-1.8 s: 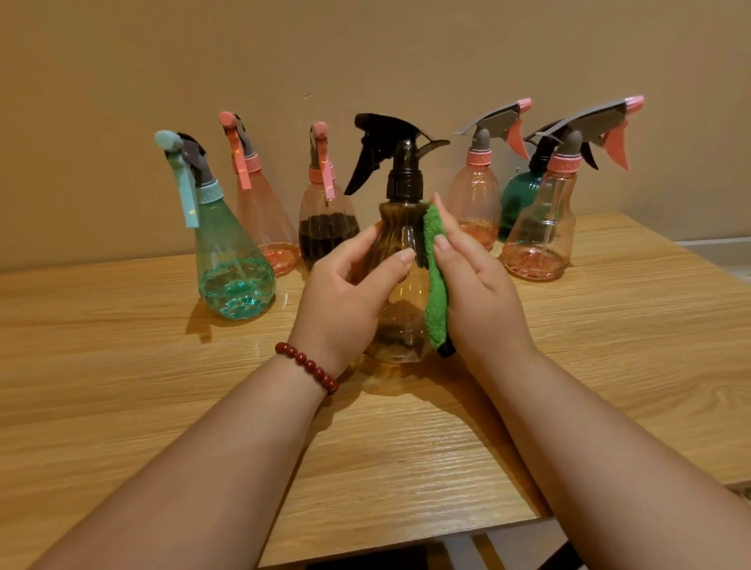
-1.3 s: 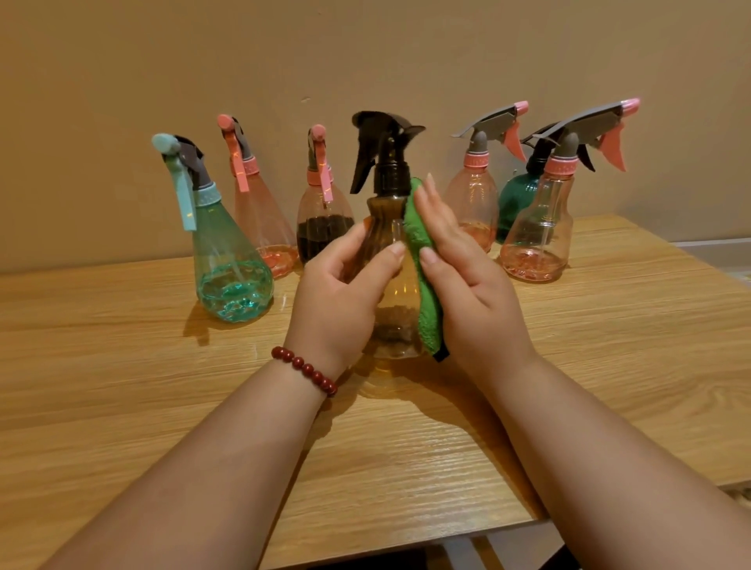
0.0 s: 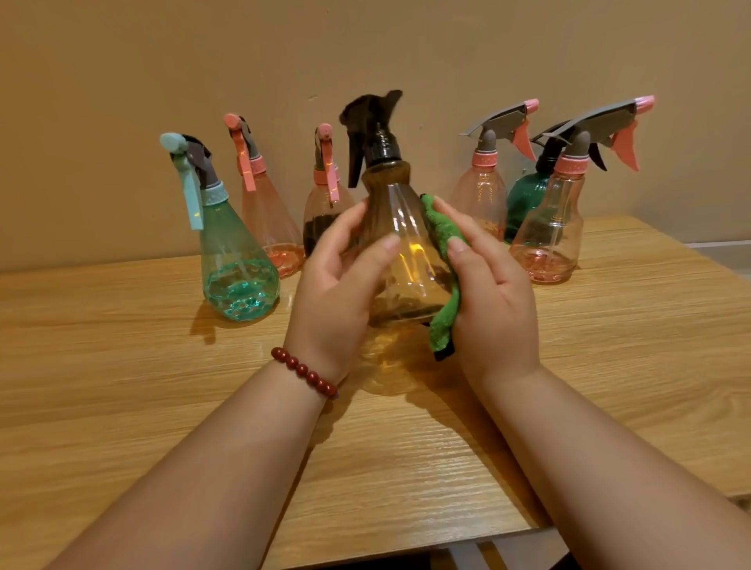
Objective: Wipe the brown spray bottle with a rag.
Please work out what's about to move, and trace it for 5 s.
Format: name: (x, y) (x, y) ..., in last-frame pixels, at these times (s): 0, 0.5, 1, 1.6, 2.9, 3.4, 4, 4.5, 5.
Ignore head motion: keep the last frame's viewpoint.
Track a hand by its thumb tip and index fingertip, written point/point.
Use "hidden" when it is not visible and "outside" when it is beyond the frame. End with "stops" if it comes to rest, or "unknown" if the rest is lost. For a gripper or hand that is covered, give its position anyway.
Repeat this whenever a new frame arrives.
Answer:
brown spray bottle: (399, 239) (405, 235) (389, 231) (407, 242) (393, 226) (389, 225) (400, 230) (438, 237) (383, 213)
green rag: (447, 275) (444, 273) (427, 281) (440, 280) (417, 275) (414, 276) (428, 277) (476, 262) (417, 267)
left hand: (400, 240)/(378, 201) (381, 241)/(380, 186) (367, 236)/(373, 184) (379, 242)/(388, 193) (379, 227)/(378, 183) (373, 229)/(370, 183) (387, 241)/(379, 188) (421, 246)/(413, 189) (355, 213)/(357, 180)
right hand: (450, 241)/(429, 200) (439, 244)/(430, 197) (427, 262)/(411, 216) (435, 247)/(425, 207) (415, 266)/(407, 222) (416, 268)/(411, 220) (428, 253)/(419, 207) (464, 233)/(475, 172) (418, 267)/(414, 207)

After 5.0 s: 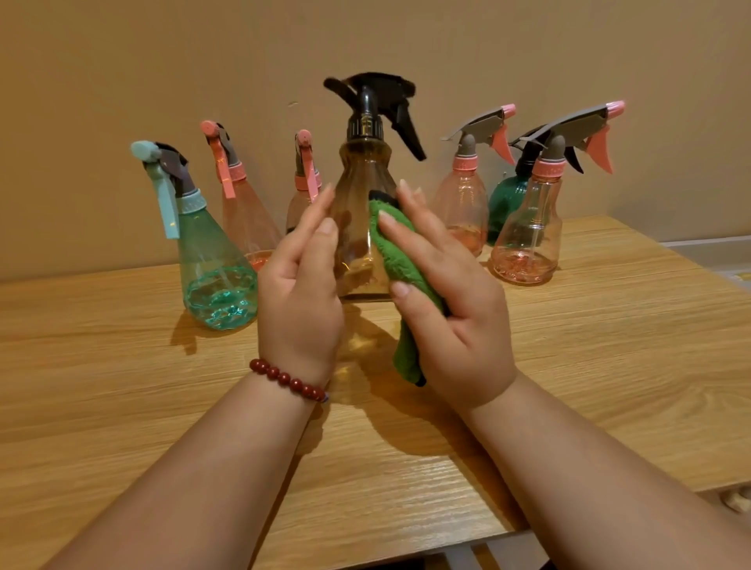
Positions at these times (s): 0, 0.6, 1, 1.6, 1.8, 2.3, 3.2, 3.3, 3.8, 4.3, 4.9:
brown spray bottle: (361, 219) (378, 233) (384, 236) (410, 242) (393, 240) (414, 245) (393, 223) (405, 221) (388, 234) (408, 247) (398, 243)
green rag: (397, 273) (414, 285) (425, 284) (447, 275) (416, 284) (450, 271) (441, 283) (449, 279) (433, 284) (448, 269) (452, 285)
left hand: (333, 219)/(336, 186) (343, 241)/(349, 194) (344, 238)/(355, 198) (394, 253)/(388, 195) (378, 242)/(374, 190) (385, 253)/(391, 204) (343, 225)/(366, 189) (357, 226)/(369, 185) (389, 246)/(374, 194) (406, 265)/(391, 210) (399, 260)/(386, 200)
right hand: (397, 273)/(392, 212) (406, 256)/(399, 199) (411, 254)/(414, 192) (445, 240)/(438, 185) (410, 253)/(409, 193) (454, 228)/(471, 169) (431, 243)/(425, 185) (441, 240)/(439, 180) (426, 240)/(419, 191) (447, 234)/(456, 174) (442, 242)/(438, 199)

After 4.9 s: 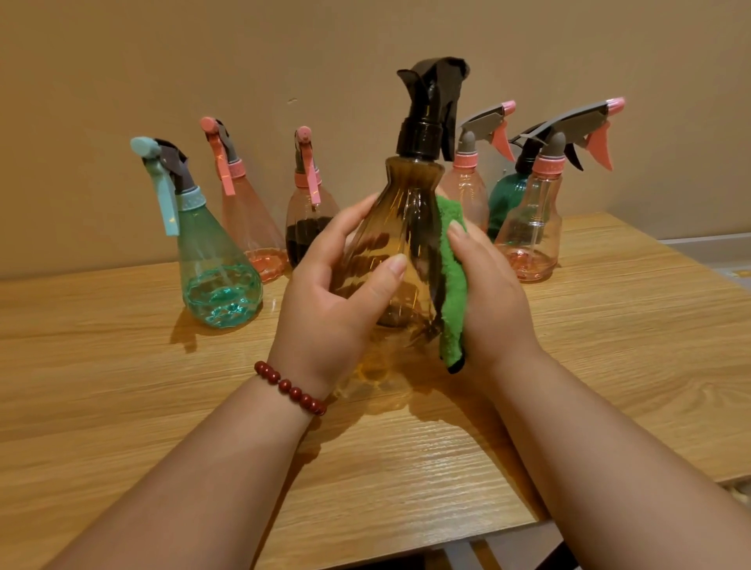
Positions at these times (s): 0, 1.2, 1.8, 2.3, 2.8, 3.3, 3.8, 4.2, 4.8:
brown spray bottle: (399, 240) (378, 222) (389, 220) (374, 213) (376, 218) (388, 222) (404, 224) (380, 241) (391, 255)
green rag: (453, 282) (408, 268) (445, 282) (415, 274) (413, 272) (422, 274) (450, 274) (425, 279) (429, 288)
left hand: (400, 256)/(387, 196) (372, 226)/(344, 185) (371, 235)/(355, 187) (386, 227)/(356, 169) (368, 231)/(353, 182) (377, 234)/(369, 188) (384, 232)/(370, 182) (385, 232)/(377, 193) (397, 249)/(399, 211)
right hand: (442, 238)/(439, 195) (408, 253)/(406, 191) (436, 242)/(437, 193) (418, 242)/(420, 186) (414, 252)/(415, 190) (424, 246)/(422, 191) (451, 232)/(446, 180) (420, 236)/(414, 189) (427, 236)/(416, 190)

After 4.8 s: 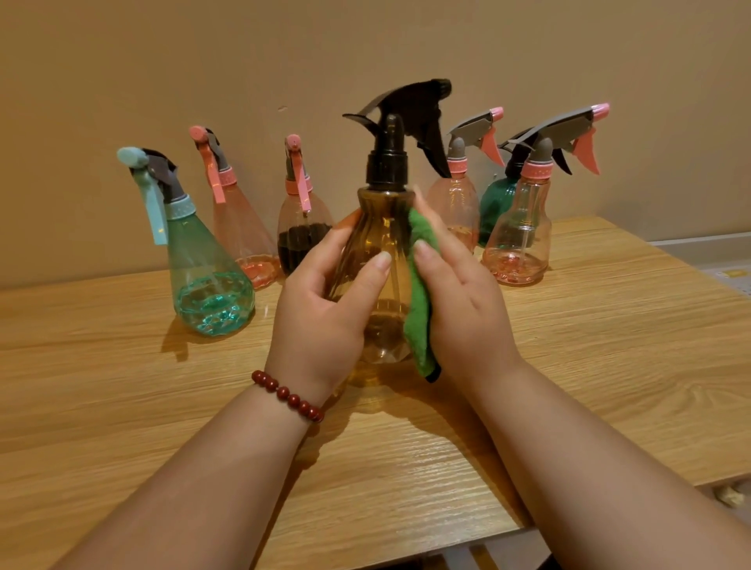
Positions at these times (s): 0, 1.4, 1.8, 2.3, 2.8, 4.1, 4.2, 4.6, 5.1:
brown spray bottle: (380, 261) (383, 225) (377, 217) (349, 214) (364, 230) (371, 237) (376, 236) (353, 226) (404, 266)
green rag: (419, 294) (429, 278) (435, 281) (397, 279) (403, 289) (419, 285) (435, 290) (405, 282) (437, 282)
left hand: (386, 256)/(387, 218) (366, 235)/(357, 188) (354, 230)/(345, 186) (374, 231)/(318, 174) (373, 241)/(342, 188) (383, 253)/(360, 185) (388, 255)/(359, 184) (373, 231)/(333, 183) (411, 275)/(388, 206)
right hand: (416, 242)/(405, 196) (436, 237)/(426, 189) (442, 235)/(415, 200) (404, 256)/(397, 197) (409, 255)/(394, 203) (419, 245)/(407, 193) (424, 241)/(404, 206) (409, 252)/(403, 192) (446, 230)/(438, 179)

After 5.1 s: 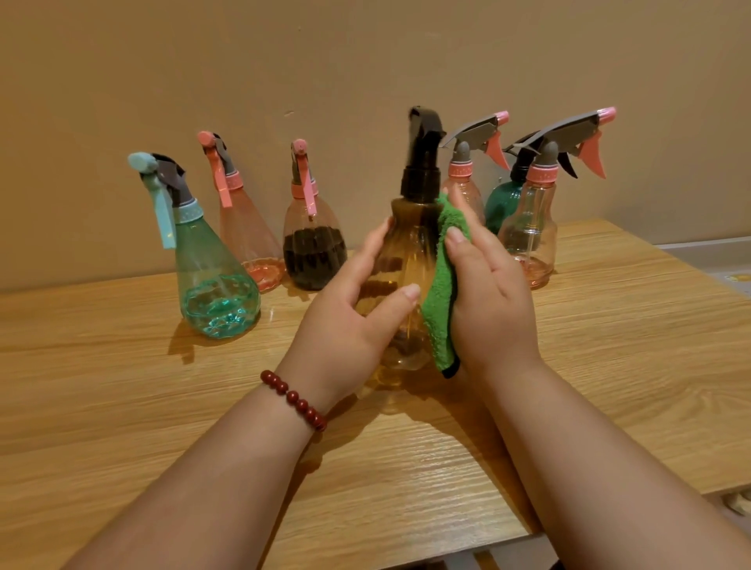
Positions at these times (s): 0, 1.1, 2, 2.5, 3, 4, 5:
brown spray bottle: (408, 270) (388, 231) (375, 246) (369, 241) (367, 218) (321, 346) (314, 362)
green rag: (441, 287) (439, 287) (443, 302) (440, 302) (444, 269) (435, 350) (391, 363)
left hand: (415, 280)/(393, 211) (382, 229)/(339, 195) (391, 261)/(371, 207) (377, 253)/(360, 207) (362, 224)/(329, 201) (401, 329)/(362, 291) (327, 302)/(353, 281)
right hand: (451, 235)/(443, 184) (454, 234)/(435, 202) (437, 251)/(402, 233) (437, 254)/(425, 230) (390, 263)/(421, 192) (425, 271)/(394, 269) (380, 295)/(369, 259)

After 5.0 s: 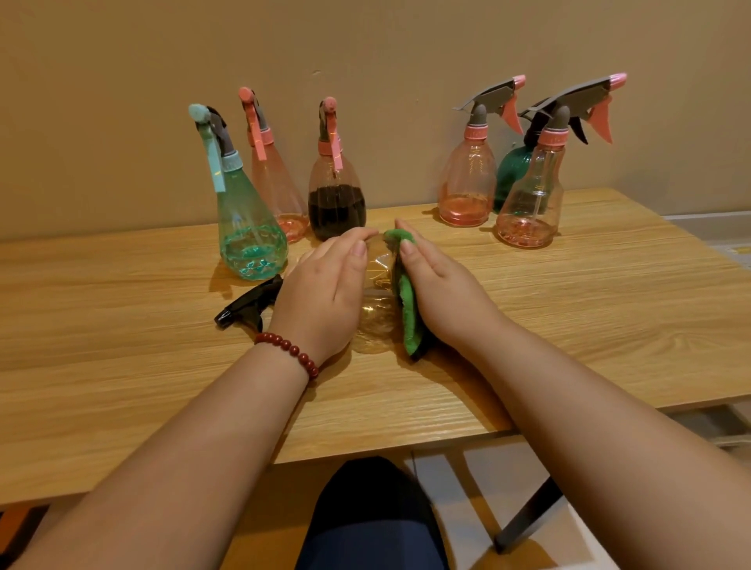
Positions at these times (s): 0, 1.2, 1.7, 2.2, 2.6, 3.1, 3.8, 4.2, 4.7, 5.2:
green rag: (407, 299) (414, 296) (407, 277) (408, 276) (412, 277) (414, 294) (438, 331) (438, 326) (440, 333) (438, 320)
right hand: (401, 238)/(391, 209) (404, 254)/(410, 251) (404, 243)/(401, 227) (405, 241)/(401, 223) (403, 239)/(403, 221) (399, 256)/(398, 246) (399, 292)/(399, 287) (400, 290)/(399, 284) (406, 300)/(406, 296) (414, 289)/(415, 287)

